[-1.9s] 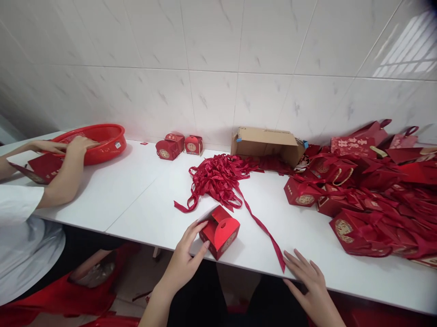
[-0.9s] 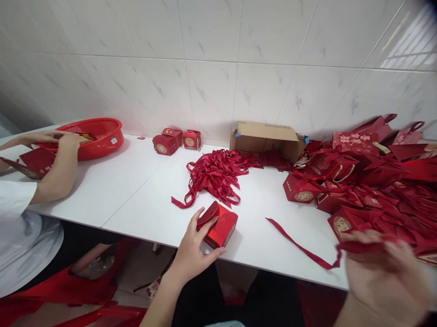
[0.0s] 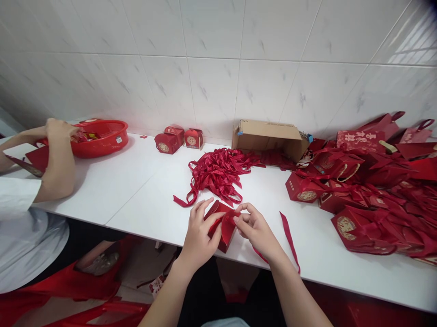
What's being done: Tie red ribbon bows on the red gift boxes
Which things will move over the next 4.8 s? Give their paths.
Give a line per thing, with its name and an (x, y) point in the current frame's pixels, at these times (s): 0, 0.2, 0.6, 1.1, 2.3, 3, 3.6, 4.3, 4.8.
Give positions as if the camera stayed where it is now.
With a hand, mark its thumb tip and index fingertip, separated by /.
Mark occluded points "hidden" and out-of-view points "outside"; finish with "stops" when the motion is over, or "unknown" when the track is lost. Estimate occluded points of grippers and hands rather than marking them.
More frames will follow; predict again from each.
square red gift box: (221, 225) (221, 225) (221, 226) (221, 228) (218, 231) (219, 230) (235, 229) stops
red satin ribbon: (263, 258) (262, 258) (260, 261) (289, 237) (254, 233) (209, 214) (224, 218) (227, 220) (227, 221)
left hand: (217, 224)/(226, 214) (218, 224)/(226, 215) (218, 221)/(224, 220) (214, 220)/(218, 212) (206, 228)/(202, 221) (204, 214)/(203, 219) (194, 212)/(196, 210) (208, 212)/(195, 222) (206, 216)/(191, 226)
right hand: (234, 217)/(238, 214) (234, 217)/(238, 215) (231, 218)/(233, 215) (229, 218)/(224, 218) (214, 216)/(210, 224) (217, 213)/(213, 214) (245, 218)/(240, 223) (256, 224)/(259, 228) (269, 224)/(268, 233)

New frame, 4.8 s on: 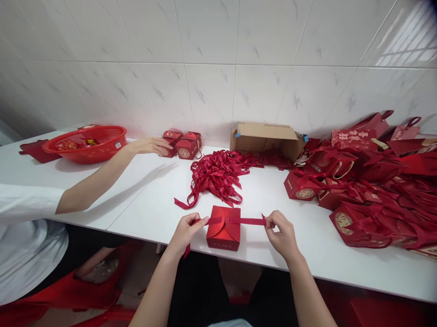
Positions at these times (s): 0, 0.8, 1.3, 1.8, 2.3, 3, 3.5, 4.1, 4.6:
red satin ribbon: (228, 221) (236, 220) (236, 218) (237, 219) (236, 219) (236, 220) (236, 219) (238, 217) (240, 217)
left hand: (208, 217)/(193, 228) (207, 231)/(208, 235) (207, 227)/(206, 217) (203, 225)/(205, 224) (192, 220)/(192, 219) (193, 223)/(190, 223) unknown
right hand: (269, 223)/(269, 231) (265, 239)/(263, 241) (268, 228)/(261, 225) (268, 225)/(269, 225) (270, 226)/(271, 227) (280, 221)/(283, 224) (282, 223)/(283, 225) (305, 203)/(301, 200) (285, 176)/(281, 174)

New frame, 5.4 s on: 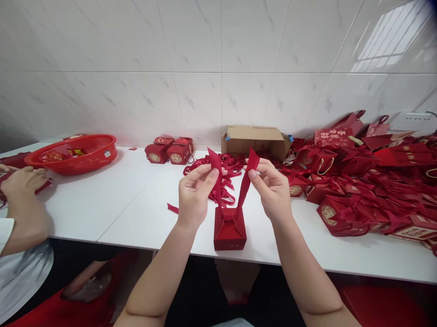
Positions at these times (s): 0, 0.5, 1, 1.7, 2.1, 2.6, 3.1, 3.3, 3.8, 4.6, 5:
red satin ribbon: (230, 213) (231, 194) (227, 196) (229, 215) (229, 220) (229, 220) (229, 220) (229, 220) (228, 223) (238, 217) (232, 216)
left hand: (218, 172)/(214, 167) (234, 186)/(222, 168) (223, 182)/(225, 171) (173, 204)/(161, 192) (196, 224)/(194, 215) (228, 229)/(229, 212) (228, 227)/(230, 214) (219, 220)/(223, 209) (219, 225)/(206, 233) (233, 219)/(231, 206) (231, 216)/(229, 205)
right hand: (251, 172)/(246, 172) (239, 185)/(230, 183) (244, 192)/(229, 192) (290, 218)/(288, 221) (279, 222)/(281, 210) (232, 234)/(230, 213) (238, 227)/(229, 214) (238, 227)/(236, 210) (244, 221)/(253, 232) (248, 218)/(244, 223) (238, 220)/(231, 211)

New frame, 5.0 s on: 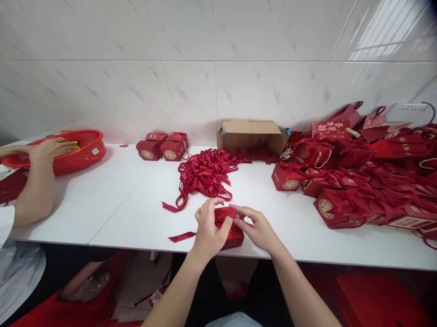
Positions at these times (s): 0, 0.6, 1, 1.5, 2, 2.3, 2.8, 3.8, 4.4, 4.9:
red satin ribbon: (229, 215) (223, 222) (223, 223) (223, 213) (223, 215) (223, 216) (220, 218) (227, 215) (232, 222) (233, 227)
left hand: (228, 215)/(226, 204) (212, 218)/(209, 232) (212, 220)/(210, 233) (226, 198)/(229, 203) (221, 220)/(222, 216) (227, 223)/(224, 220) (223, 222)/(221, 224) (226, 222)/(228, 219) stops
right hand: (236, 218)/(228, 209) (232, 216)/(226, 223) (232, 216)/(228, 222) (228, 221)/(222, 225) (228, 219)/(228, 229) (230, 217)/(235, 213) (228, 224)/(226, 224) (233, 221)/(226, 227) (248, 207)/(241, 210) (265, 206)/(260, 204)

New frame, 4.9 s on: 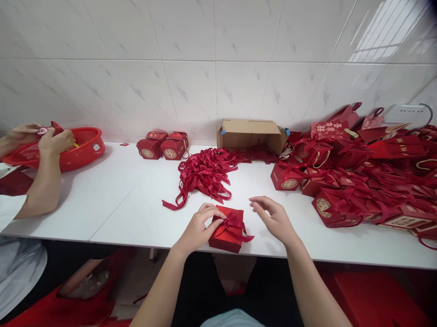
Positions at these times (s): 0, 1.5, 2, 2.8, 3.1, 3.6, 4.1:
red satin ribbon: (232, 224) (222, 225) (220, 226) (219, 228) (222, 227) (228, 225) (229, 227)
left hand: (221, 220)/(227, 220) (217, 216)/(220, 221) (218, 223)/(218, 225) (226, 218)/(220, 219) (226, 222)/(214, 222) (229, 223)/(212, 224) (229, 226)/(210, 226)
right hand: (263, 204)/(259, 202) (238, 228)/(216, 221) (233, 232)/(216, 233) (232, 235)/(217, 237) (238, 226)/(223, 230) (239, 218)/(241, 219) (239, 217)/(244, 220)

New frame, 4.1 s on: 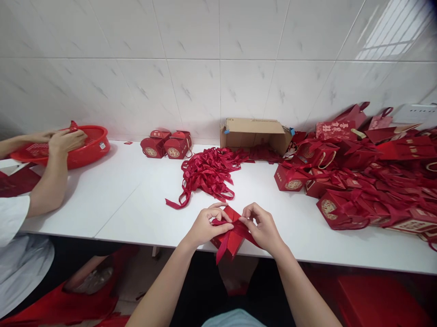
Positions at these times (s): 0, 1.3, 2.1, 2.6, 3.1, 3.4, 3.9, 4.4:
left hand: (233, 225)/(214, 225) (231, 219)/(215, 226) (233, 214)/(220, 221) (234, 219)/(217, 223) (235, 219)/(216, 224) (235, 221)/(216, 226) (234, 225)/(224, 226) (227, 201)/(225, 219)
right hand: (242, 217)/(248, 220) (245, 221)/(247, 224) (245, 211)/(245, 216) (249, 207)/(250, 214) (249, 209)/(249, 214) (250, 208)/(251, 214) (248, 209)/(245, 206) (234, 213)/(233, 215)

